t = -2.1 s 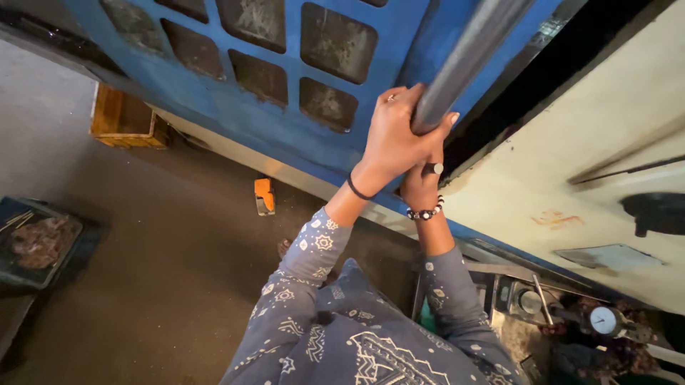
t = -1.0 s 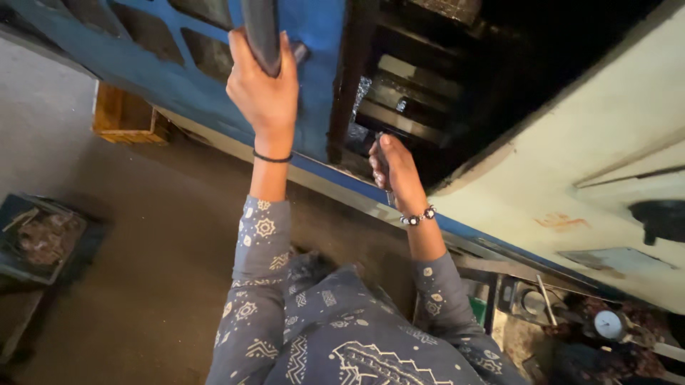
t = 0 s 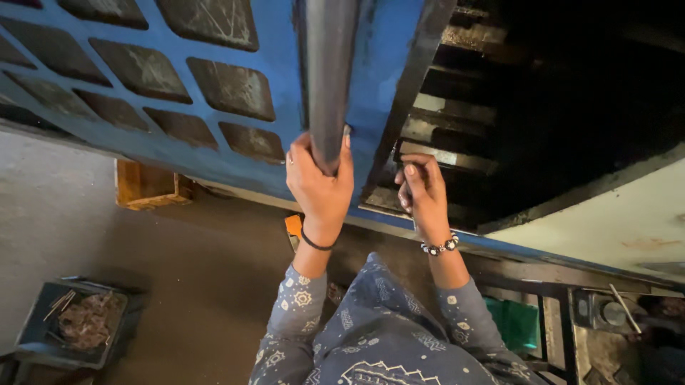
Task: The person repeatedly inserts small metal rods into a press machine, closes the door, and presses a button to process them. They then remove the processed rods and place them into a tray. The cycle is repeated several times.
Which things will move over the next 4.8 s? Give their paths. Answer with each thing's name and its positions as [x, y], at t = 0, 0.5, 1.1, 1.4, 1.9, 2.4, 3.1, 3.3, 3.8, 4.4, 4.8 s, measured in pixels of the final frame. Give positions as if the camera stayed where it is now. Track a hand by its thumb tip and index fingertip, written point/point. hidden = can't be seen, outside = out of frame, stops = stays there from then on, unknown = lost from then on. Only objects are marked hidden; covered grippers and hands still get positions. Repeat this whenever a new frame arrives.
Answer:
blue sliding door with grid windows: [214, 96] [231, 68] [238, 69] [244, 61] [255, 62] [257, 62] [277, 110] [280, 112] [267, 105] [237, 103] [224, 94]
small metal rod: [412, 211] [427, 178] [417, 185] [416, 184] hidden hidden hidden hidden [400, 55] [395, 57] [393, 61]
small metal rod: hidden hidden hidden hidden hidden hidden [402, 71] [407, 77] [391, 86] [404, 80] [404, 98]
left hand: [348, 139]/[317, 133] [344, 156]/[313, 149] [334, 158]/[312, 156] [328, 159]/[307, 163] [314, 153]/[296, 155] [299, 161]/[290, 165] [283, 157]/[267, 156] [280, 158]/[266, 162] [275, 167]/[263, 177] [260, 180]/[256, 187] [270, 184]/[269, 191]
right hand: [409, 167]/[403, 160] [417, 169]/[419, 159] [427, 148]/[410, 154] [436, 143]/[413, 154] [395, 90]/[377, 88] [358, 40]/[341, 47] [447, 42]/[419, 42] [452, 39]/[418, 46] [426, 34]/[402, 41] [391, 67]/[413, 57] [385, 102]/[411, 63]

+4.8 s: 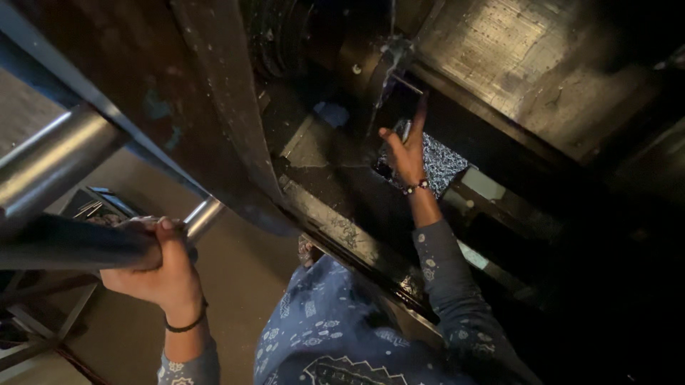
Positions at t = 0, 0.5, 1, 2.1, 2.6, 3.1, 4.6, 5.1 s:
blue sliding door with grid windows: [128, 107] [137, 108] [154, 117] hidden hidden hidden hidden hidden
small metal rod: [407, 84] [402, 76] [409, 70] hidden hidden hidden hidden hidden
small metal rod: [406, 132] [406, 120] [413, 113] outside outside outside outside outside
left hand: [165, 220]/[157, 230] [155, 206]/[136, 213] [173, 199]/[153, 208] unknown
right hand: [381, 131]/[428, 93] [379, 122]/[422, 82] [389, 120]/[431, 79] outside outside outside outside outside

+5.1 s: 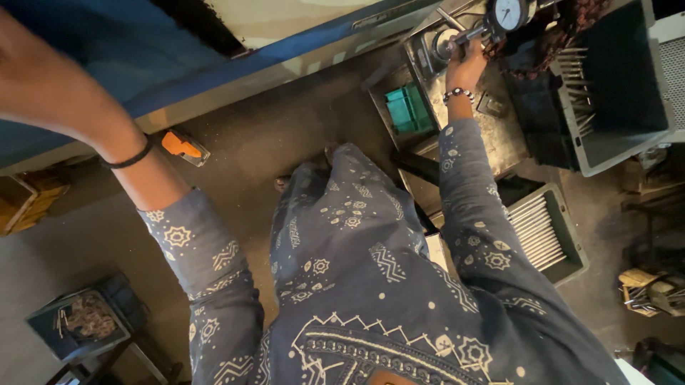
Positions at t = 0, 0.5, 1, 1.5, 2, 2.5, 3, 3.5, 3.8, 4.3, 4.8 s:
right hand: [449, 26]/[461, 13] [454, 25]/[472, 4] [288, 153]/[281, 135] [174, 319]/[160, 323] outside outside outside outside outside outside outside

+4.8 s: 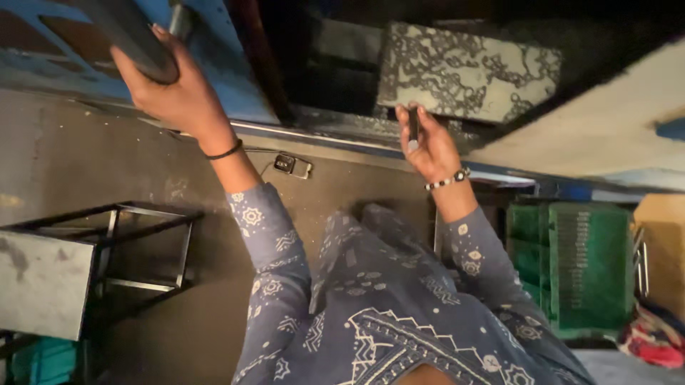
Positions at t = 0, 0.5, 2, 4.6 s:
rusty blue sliding door: [139, 59] [79, 13] outside hidden
small metal rod: [413, 126] [337, 57] outside hidden
left hand: [156, 29]/[135, 32] [140, 43]/[131, 45] [142, 65]/[137, 68] unknown
right hand: [423, 114]/[417, 110] [335, 16]/[328, 10] outside outside

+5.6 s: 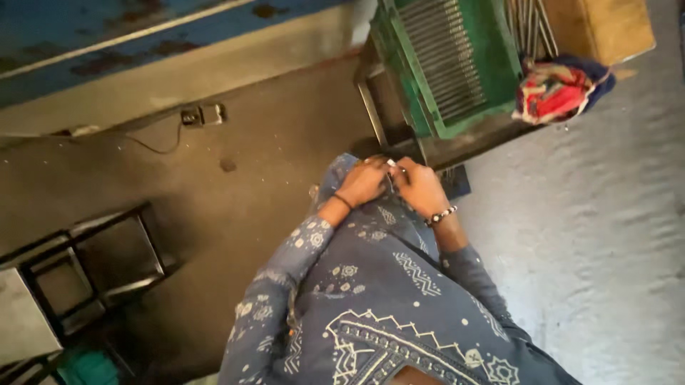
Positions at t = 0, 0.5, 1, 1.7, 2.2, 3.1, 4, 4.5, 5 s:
small metal rod: [393, 167] [463, 164] [452, 147] [408, 163] [406, 157] [456, 79] hidden hidden hidden
left hand: [388, 180]/[392, 161] [447, 157]/[472, 137] [439, 160]/[454, 141] [388, 138]/[388, 129] [385, 134]/[386, 119] [439, 154]/[444, 136] [284, 218]/[286, 208] [238, 302]/[238, 292] [151, 373]/[149, 365]
right hand: [392, 169]/[396, 165] [458, 159]/[461, 160] [447, 136]/[453, 139] [392, 134]/[390, 150] [389, 131]/[387, 140] [498, 31]/[456, 62] [316, 154]/[315, 133] [237, 288]/[229, 278] [126, 360]/[116, 359]

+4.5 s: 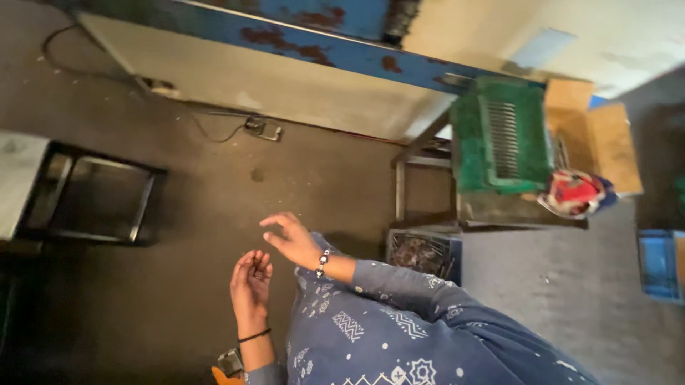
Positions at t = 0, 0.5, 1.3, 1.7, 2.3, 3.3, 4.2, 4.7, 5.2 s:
left hand: [248, 260]/[251, 252] [116, 290]/[117, 282] outside outside outside outside outside outside outside
right hand: [266, 237]/[264, 225] [116, 254]/[106, 248] outside outside outside outside outside outside outside

